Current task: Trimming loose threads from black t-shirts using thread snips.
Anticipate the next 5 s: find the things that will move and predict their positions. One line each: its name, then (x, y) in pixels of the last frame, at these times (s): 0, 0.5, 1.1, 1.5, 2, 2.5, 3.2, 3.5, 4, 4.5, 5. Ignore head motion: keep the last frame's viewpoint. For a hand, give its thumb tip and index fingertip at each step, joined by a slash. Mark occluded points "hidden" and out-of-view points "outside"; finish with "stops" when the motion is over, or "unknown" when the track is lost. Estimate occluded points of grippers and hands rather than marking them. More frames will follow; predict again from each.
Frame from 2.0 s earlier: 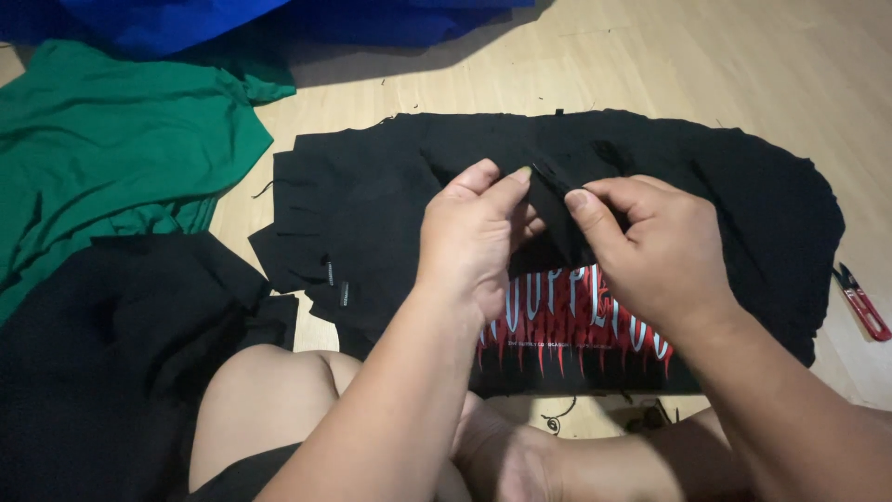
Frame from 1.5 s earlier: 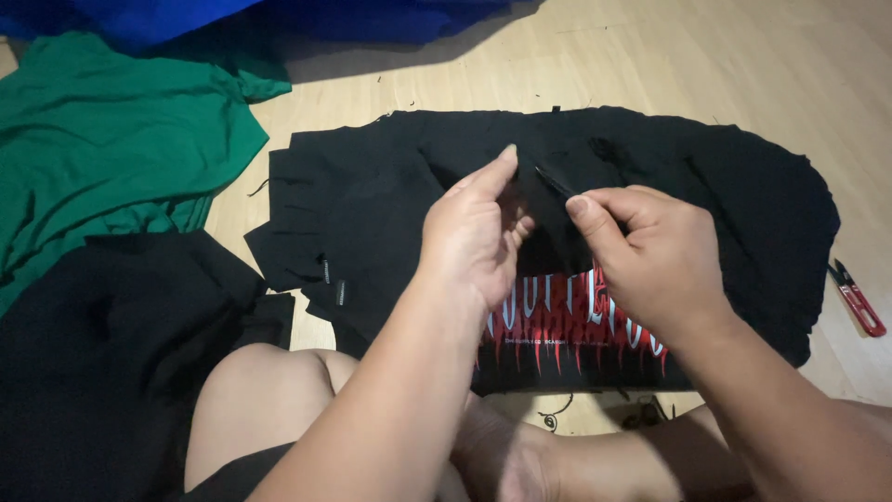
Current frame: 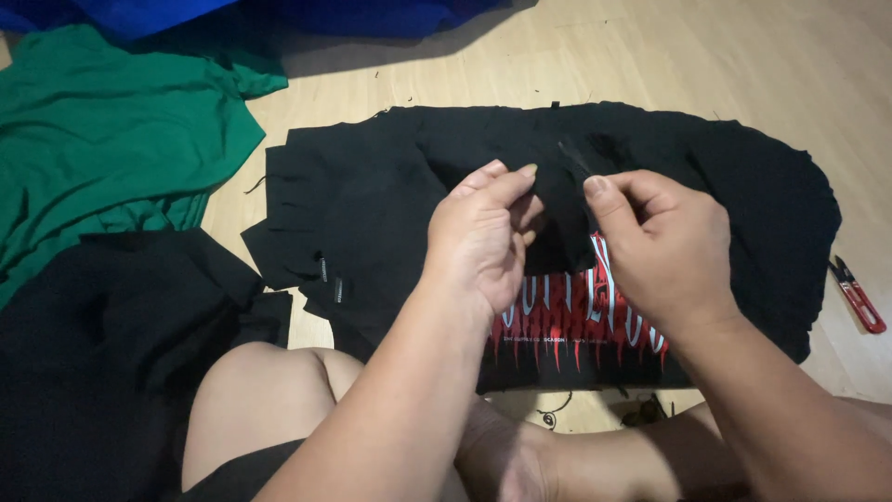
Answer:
black thread snips: (584, 169) (556, 177) (578, 203) (550, 209) (511, 163) (553, 87) (537, 140) (560, 203) (570, 194) (545, 181) (538, 184)
black t-shirt with red and white print: (571, 254) (568, 255) (568, 256) (556, 256) (525, 267) (532, 246) (539, 261) (545, 259) stops
left hand: (537, 169)/(497, 175) (531, 165)/(499, 160) (514, 133)/(525, 153) (466, 130)/(481, 121) (424, 142)/(439, 152) (410, 156)/(408, 134) (529, 200)/(480, 216) (439, 112)/(487, 117) (392, 124)/(419, 133) (488, 159)/(429, 152) (505, 170)/(452, 151)
right hand: (595, 183)/(589, 199) (573, 191)/(570, 192) (550, 223)/(558, 237) (530, 232)/(546, 240) (490, 189)/(489, 205) (517, 143)/(514, 123) (516, 179)/(506, 163) (501, 225)/(546, 185) (556, 209)/(557, 198) (533, 196)/(540, 197) (550, 193)/(552, 192)

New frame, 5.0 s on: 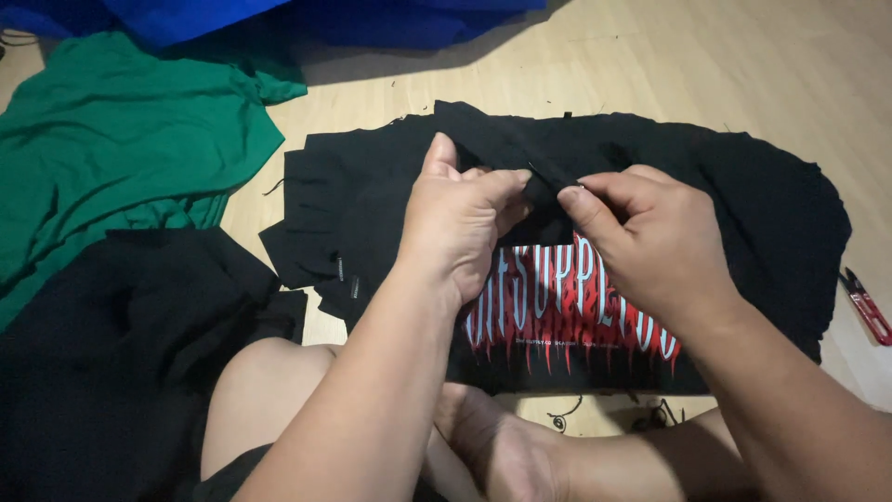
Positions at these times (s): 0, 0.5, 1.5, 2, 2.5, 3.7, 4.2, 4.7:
left hand: (526, 172)/(475, 154) (529, 179)/(442, 138) (526, 177)/(476, 129) (527, 174)/(442, 149) (510, 162)/(478, 162) (511, 166)/(477, 153) (517, 164)/(489, 155) (526, 171)/(492, 167)

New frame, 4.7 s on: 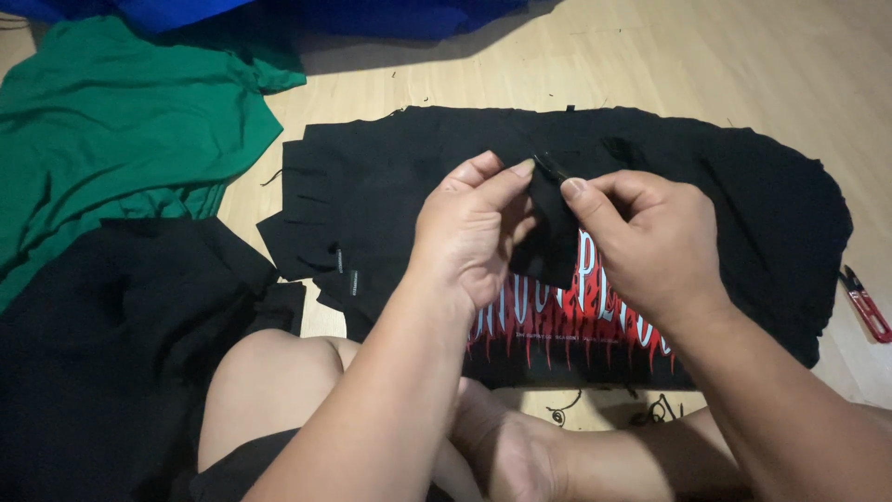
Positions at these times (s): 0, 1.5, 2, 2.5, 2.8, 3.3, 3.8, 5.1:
black thread snips: (560, 176) (563, 181) (572, 171) (553, 179) (618, 138) (598, 165) (583, 184) (592, 178)
black t-shirt with red and white print: (566, 251) (568, 252) (570, 252) (568, 250) (573, 249) (581, 250) (583, 255) (588, 253)
left hand: (531, 164)/(496, 159) (516, 146)/(525, 162) (501, 140)/(494, 152) (500, 133)/(480, 144) (492, 124)/(475, 124) (502, 128)/(491, 120) (527, 142)/(507, 136) (562, 155)/(541, 152)
right hand: (571, 186)/(571, 200) (577, 190)/(577, 199) (587, 177)/(586, 195) (569, 184)/(571, 197) (631, 150)/(620, 183) (609, 177)/(603, 211) (596, 199)/(588, 216) (604, 190)/(598, 197)

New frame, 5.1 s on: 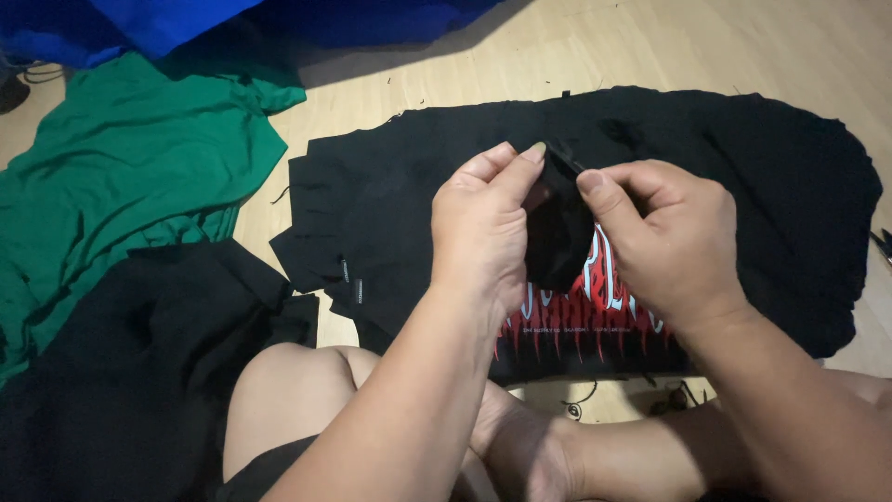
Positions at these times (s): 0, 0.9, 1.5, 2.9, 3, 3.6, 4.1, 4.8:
black thread snips: (576, 167) (569, 165) (562, 169) (553, 148) (554, 148) (566, 169) (580, 184) (581, 212)
left hand: (541, 148)/(521, 147) (520, 139)/(498, 138) (496, 120)/(474, 124) (508, 130)/(488, 126) (508, 131)/(486, 129) (524, 146)/(502, 142) (542, 125)/(546, 170) (533, 122)/(534, 155)
right hand: (588, 178)/(585, 186) (580, 178)/(579, 191) (574, 181)/(575, 196) (567, 161)/(566, 176) (568, 159)/(567, 175) (578, 182)/(576, 201) (594, 197)/(595, 209) (553, 229)/(563, 224)

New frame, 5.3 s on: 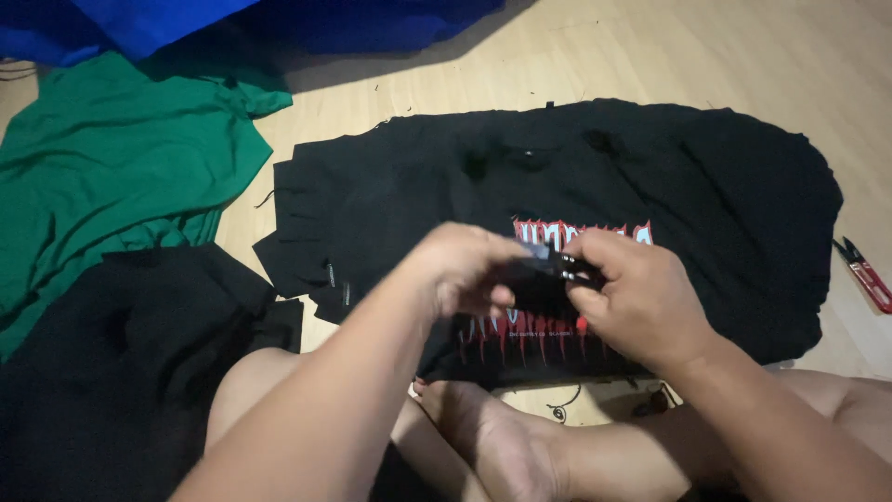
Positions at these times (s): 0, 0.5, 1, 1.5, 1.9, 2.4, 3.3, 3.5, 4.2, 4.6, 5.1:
black thread snips: (560, 265) (537, 318) (527, 294) (533, 264) (590, 229) (523, 272) (551, 257) (574, 246) (572, 228) (612, 179) (564, 205)
black t-shirt with red and white print: (564, 247) (562, 248) (538, 258) (514, 269) (526, 262) (494, 267) (500, 266) (506, 264) (533, 254) (531, 254) (532, 262)
left hand: (532, 251)/(531, 256) (554, 335)/(542, 352) (405, 204)/(414, 216) (439, 223)/(467, 216) (408, 229)/(412, 218) (403, 239)/(437, 215) (425, 246)/(459, 273) (408, 236)/(450, 263) (442, 217)/(469, 217) (430, 169)/(414, 179) (485, 191)/(443, 200)
right hand: (582, 284)/(567, 269) (547, 326)/(534, 315) (538, 314)/(532, 292) (553, 290)/(536, 264) (545, 245)/(531, 243) (482, 285)/(501, 290) (511, 267)/(523, 299) (522, 255)/(535, 283) (541, 230)/(548, 246) (558, 201)/(567, 199) (563, 234)/(566, 193)

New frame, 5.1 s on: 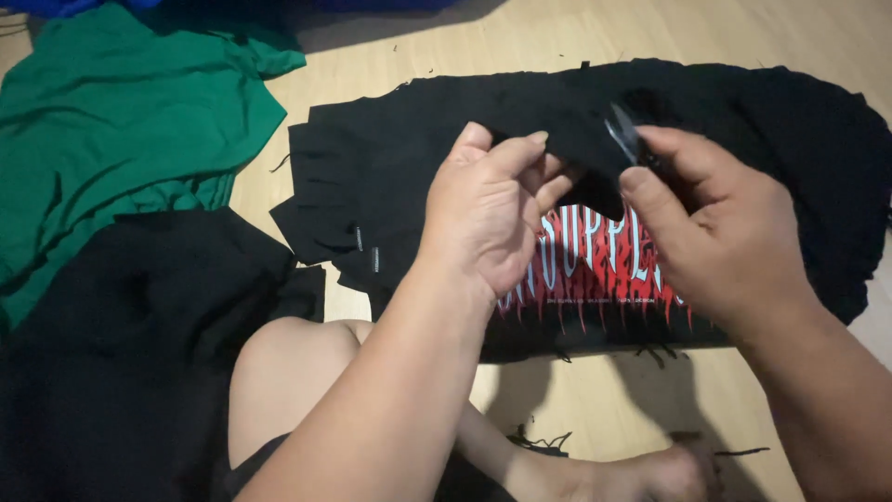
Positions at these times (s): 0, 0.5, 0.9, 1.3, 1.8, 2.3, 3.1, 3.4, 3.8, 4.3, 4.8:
black thread snips: (637, 151) (627, 159) (618, 172) (617, 194) (614, 201) (607, 212) (610, 205) (633, 208) (635, 187) (668, 167) (620, 199)
black t-shirt with red and white print: (599, 213) (600, 217) (599, 220) (600, 225) (601, 228) (598, 226) (599, 226) (598, 225) (594, 238) (597, 226) (595, 226)
left hand: (550, 136)/(501, 147) (564, 141)/(498, 156) (584, 168)/(506, 160) (576, 182)/(551, 179) (584, 187)/(564, 176) (567, 185)/(528, 153) (586, 195)/(544, 166) (571, 176)/(529, 148) (575, 193)/(546, 167) (548, 163)/(530, 173) (572, 172)/(537, 147)
right hand: (636, 182)/(638, 139) (627, 176)/(631, 162) (629, 186)/(629, 183) (627, 210)/(623, 208) (622, 215)/(623, 212) (620, 220)/(615, 229) (620, 218)/(620, 213) (641, 211)/(622, 235) (572, 200)/(596, 208) (649, 181)/(642, 198) (615, 214)/(615, 221)

